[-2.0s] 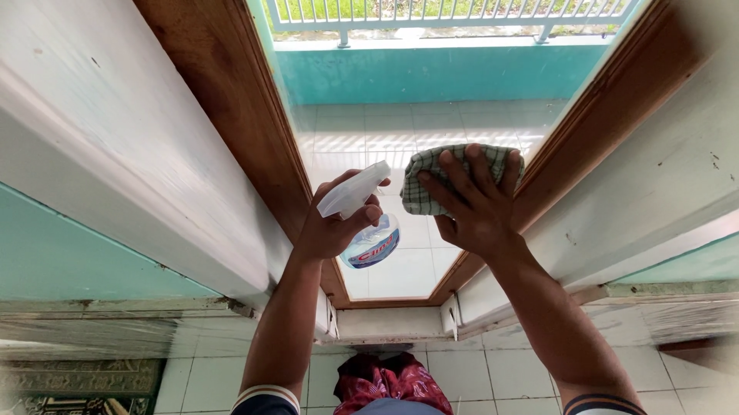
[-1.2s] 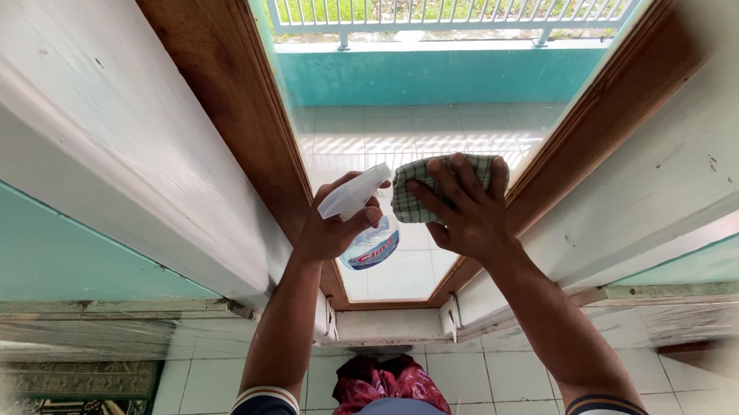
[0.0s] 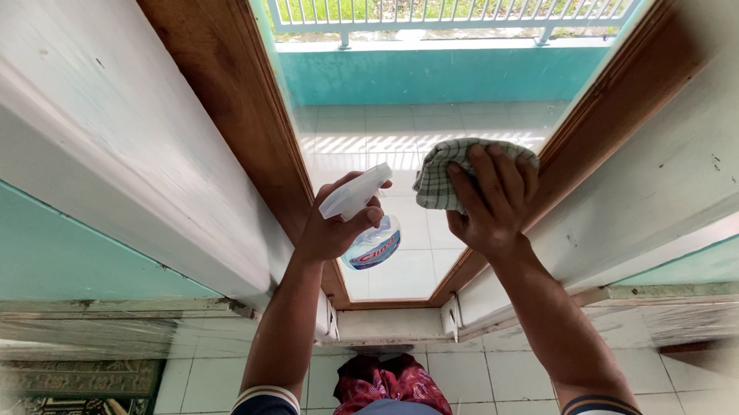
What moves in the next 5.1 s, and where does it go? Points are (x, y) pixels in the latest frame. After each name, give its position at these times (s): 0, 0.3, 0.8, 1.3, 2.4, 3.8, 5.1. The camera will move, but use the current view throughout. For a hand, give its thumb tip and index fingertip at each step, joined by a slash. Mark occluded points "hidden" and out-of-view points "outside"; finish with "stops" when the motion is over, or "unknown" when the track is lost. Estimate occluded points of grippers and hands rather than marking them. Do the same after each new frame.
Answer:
green checked cloth: (473, 173) (455, 185) (477, 170) (471, 177) (474, 182) (469, 193) (480, 167)
right hand: (453, 188)/(445, 166) (435, 201)/(429, 177) (451, 190)/(457, 158) (455, 194)/(432, 173) (464, 194)/(456, 176) (451, 215)/(465, 181) (459, 202)/(476, 150)

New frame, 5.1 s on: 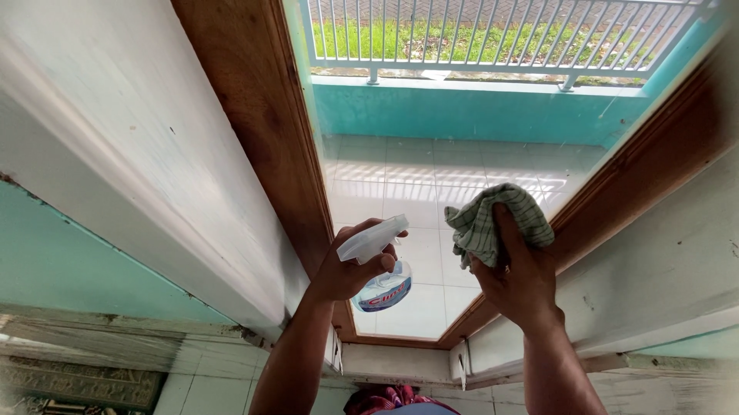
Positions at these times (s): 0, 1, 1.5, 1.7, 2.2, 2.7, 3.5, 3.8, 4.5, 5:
green checked cloth: (498, 222) (498, 222) (490, 239) (491, 236) (499, 221) (490, 232) (486, 236) (490, 225) (481, 238) (486, 231)
right hand: (474, 254)/(495, 207) (475, 254)/(496, 208) (470, 267)/(488, 228) (473, 263)/(488, 221) (471, 249)/(502, 205) (466, 259)/(487, 217) (464, 265)/(503, 216) (466, 258)/(507, 205) (461, 269)/(495, 220) (469, 261)/(499, 212)

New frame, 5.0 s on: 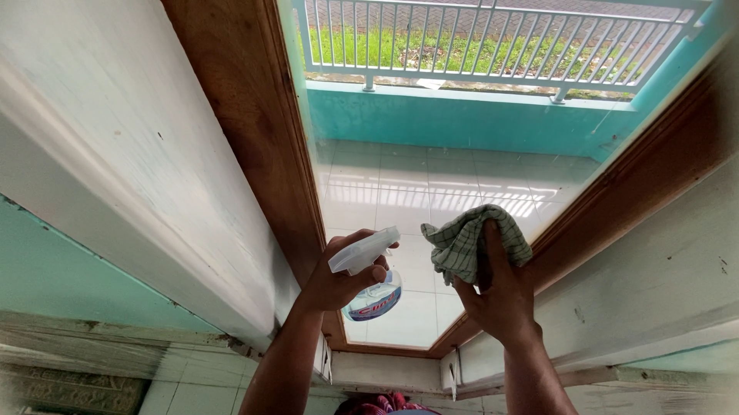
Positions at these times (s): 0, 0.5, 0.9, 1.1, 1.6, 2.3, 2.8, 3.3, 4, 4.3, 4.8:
green checked cloth: (477, 242) (475, 250) (479, 251) (478, 249) (481, 238) (477, 242) (474, 254) (478, 246) (467, 259) (472, 242) (465, 257)
left hand: (388, 280)/(395, 245) (386, 280)/(395, 244) (389, 278)/(395, 246) (390, 278)/(395, 246) (388, 268)/(394, 250) (389, 274)/(394, 256) (382, 273)/(387, 261) (380, 276)/(389, 254) (377, 275)/(383, 248) stops
right hand: (460, 273)/(490, 224) (464, 271)/(486, 238) (463, 268)/(472, 243) (447, 263)/(473, 242) (462, 250)/(468, 233) (440, 247)/(459, 227) (454, 269)/(457, 243) (452, 263)/(464, 230) (448, 258)/(456, 246) (448, 246)/(461, 228) (443, 259)/(454, 244)

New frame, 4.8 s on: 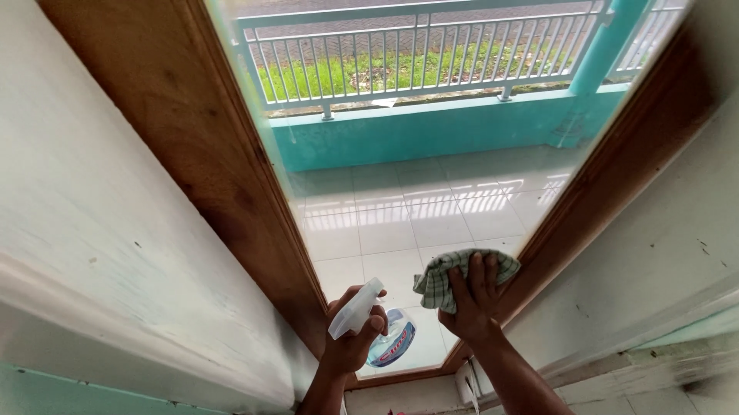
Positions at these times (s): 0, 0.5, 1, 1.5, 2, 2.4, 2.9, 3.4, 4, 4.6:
green checked cloth: (464, 277) (473, 273) (460, 285) (466, 277) (466, 284) (468, 282) (470, 277) (469, 273) (472, 278) (482, 259)
left hand: (384, 322)/(382, 292) (391, 328)/(390, 300) (388, 325)/(388, 296) (375, 337)/(386, 297) (352, 345)/(387, 299) (339, 336)/(374, 290) (335, 338)/(376, 288) (319, 337)/(378, 280) (328, 344)/(391, 280) (330, 346)/(389, 286)
right hand: (443, 282)/(451, 267) (449, 284)/(455, 263) (442, 298)/(444, 277) (448, 284)/(449, 268) (449, 290)/(452, 273) (445, 284)/(457, 275) (450, 282)/(456, 266) (449, 280)/(453, 263) (451, 284)/(457, 271) (453, 266)/(467, 248)

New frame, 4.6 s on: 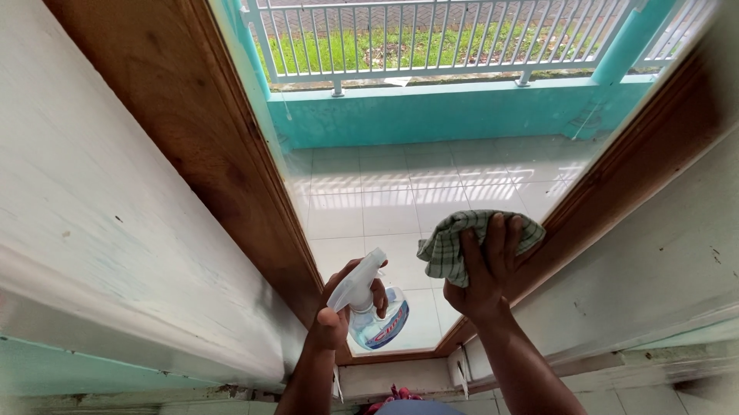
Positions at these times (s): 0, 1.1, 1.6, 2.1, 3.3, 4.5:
green checked cloth: (478, 243) (474, 252) (467, 256) (467, 245) (457, 266) (465, 255)
left hand: (319, 318)/(384, 264) (325, 319)/(385, 264) (327, 318)/(384, 264) (330, 314)/(384, 260) (338, 324)/(402, 268) (339, 317)/(396, 266)
right hand: (449, 248)/(465, 231) (450, 259)/(457, 241) (409, 279)/(455, 245) (435, 256)/(444, 233) (435, 286)/(436, 260) (440, 273)/(446, 246)

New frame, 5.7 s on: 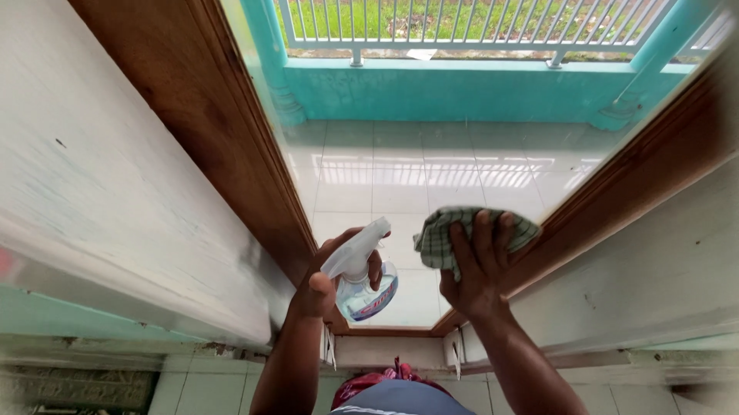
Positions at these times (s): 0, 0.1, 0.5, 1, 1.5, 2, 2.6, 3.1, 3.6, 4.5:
left hand: (311, 284)/(385, 233) (308, 286)/(384, 233) (306, 284)/(383, 237) (303, 287)/(384, 240) (306, 287)/(384, 238) (305, 290)/(386, 241) (312, 290)/(390, 243) stops
right hand: (446, 256)/(453, 226) (449, 248)/(461, 214) (440, 257)/(445, 231) (444, 254)/(456, 216) (442, 266)/(447, 236) (439, 261)/(449, 229) (453, 249)/(458, 217) (436, 264)/(455, 229) (429, 268)/(444, 235) (444, 263)/(453, 233)

